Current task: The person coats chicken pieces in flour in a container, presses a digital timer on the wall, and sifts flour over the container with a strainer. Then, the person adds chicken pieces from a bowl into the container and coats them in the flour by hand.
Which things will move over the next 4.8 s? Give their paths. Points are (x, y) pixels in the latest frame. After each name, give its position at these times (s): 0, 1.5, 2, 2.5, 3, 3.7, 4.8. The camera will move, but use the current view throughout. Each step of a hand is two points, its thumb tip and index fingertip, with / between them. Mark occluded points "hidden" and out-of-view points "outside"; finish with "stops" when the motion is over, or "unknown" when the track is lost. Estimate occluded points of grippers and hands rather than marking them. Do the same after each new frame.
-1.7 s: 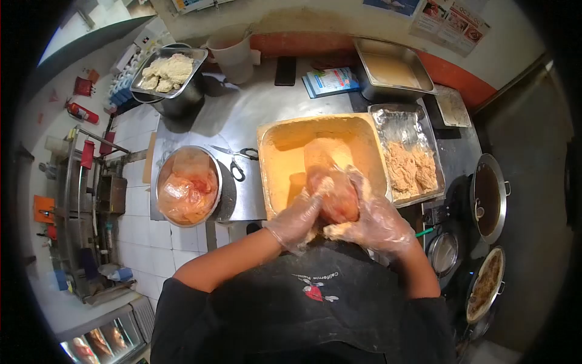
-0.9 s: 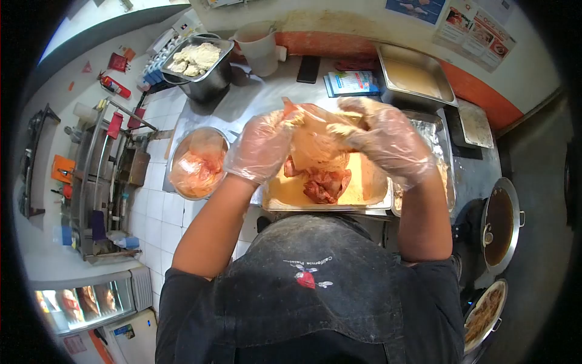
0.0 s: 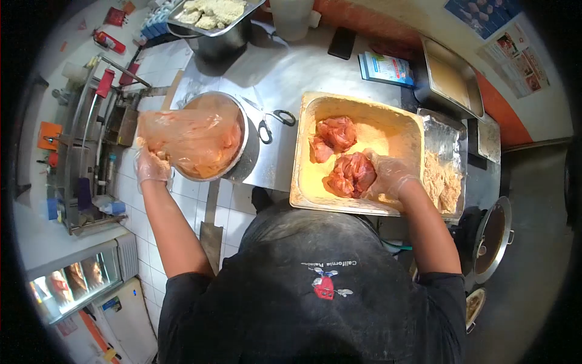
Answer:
clear plastic bag: (186, 135) (200, 128) stops
bunch of chicken pieces: (344, 162) (358, 168) (358, 165) (353, 154) (357, 160) (349, 161) (354, 156)
left hand: (143, 137)/(153, 134) (340, 173)/(338, 164) (341, 160)/(338, 150) (351, 191)/(345, 177) (354, 136)/(339, 123) (350, 131)/(339, 134) (345, 186)/(332, 171)
right hand: (371, 191)/(370, 156) (418, 176)/(417, 157) (376, 184)/(380, 184) (373, 163)/(374, 159) (381, 155)/(382, 152) (365, 144)/(368, 143) (362, 192)/(374, 183)

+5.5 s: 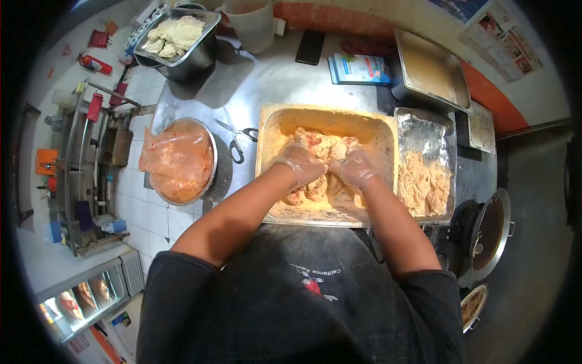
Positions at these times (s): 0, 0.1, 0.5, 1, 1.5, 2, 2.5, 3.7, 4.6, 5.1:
bunch of chicken pieces: (321, 162) (320, 163) (325, 170) (323, 157) (321, 165) (321, 156) (321, 177) (321, 161) (326, 162) (312, 164)
left hand: (320, 167)/(297, 136) (325, 166)/(305, 144) (327, 191)/(314, 173) (311, 160)/(299, 162) (315, 187)/(294, 175) (300, 178)/(296, 160) (316, 170)/(299, 153) (313, 198)/(303, 197) (297, 188)/(289, 154) (278, 148)/(272, 140)
right hand: (330, 161)/(345, 146) (320, 164)/(332, 155) (322, 211)/(341, 188) (333, 166)/(356, 142) (324, 203)/(342, 188) (330, 187)/(342, 179) (316, 185)/(335, 177) (317, 199)/(320, 193) (314, 207)/(327, 200) (343, 187)/(356, 168)

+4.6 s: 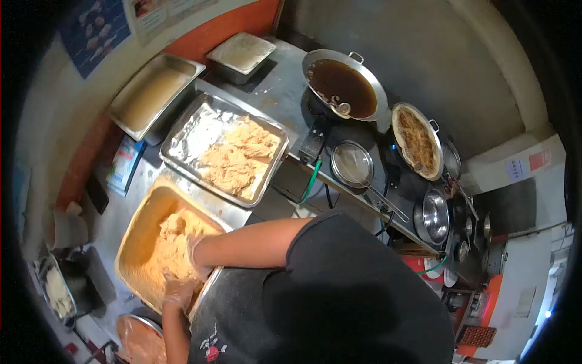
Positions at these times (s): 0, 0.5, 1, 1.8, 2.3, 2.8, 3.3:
bunch of chicken pieces: (176, 244) (171, 258) (181, 254) (176, 256) (186, 261) (175, 254) (170, 249)
left hand: (189, 276)/(165, 266) (156, 273)/(151, 271) (171, 252)/(159, 246) (184, 271)/(171, 263) (178, 265)/(168, 265) (195, 273)/(184, 265) (175, 260)/(169, 263)
right hand: (203, 276)/(207, 259) (185, 253)/(177, 232) (175, 257)/(171, 234) (192, 271)/(184, 244) (182, 260)/(177, 239) (203, 285)/(192, 254) (183, 262)/(169, 231)

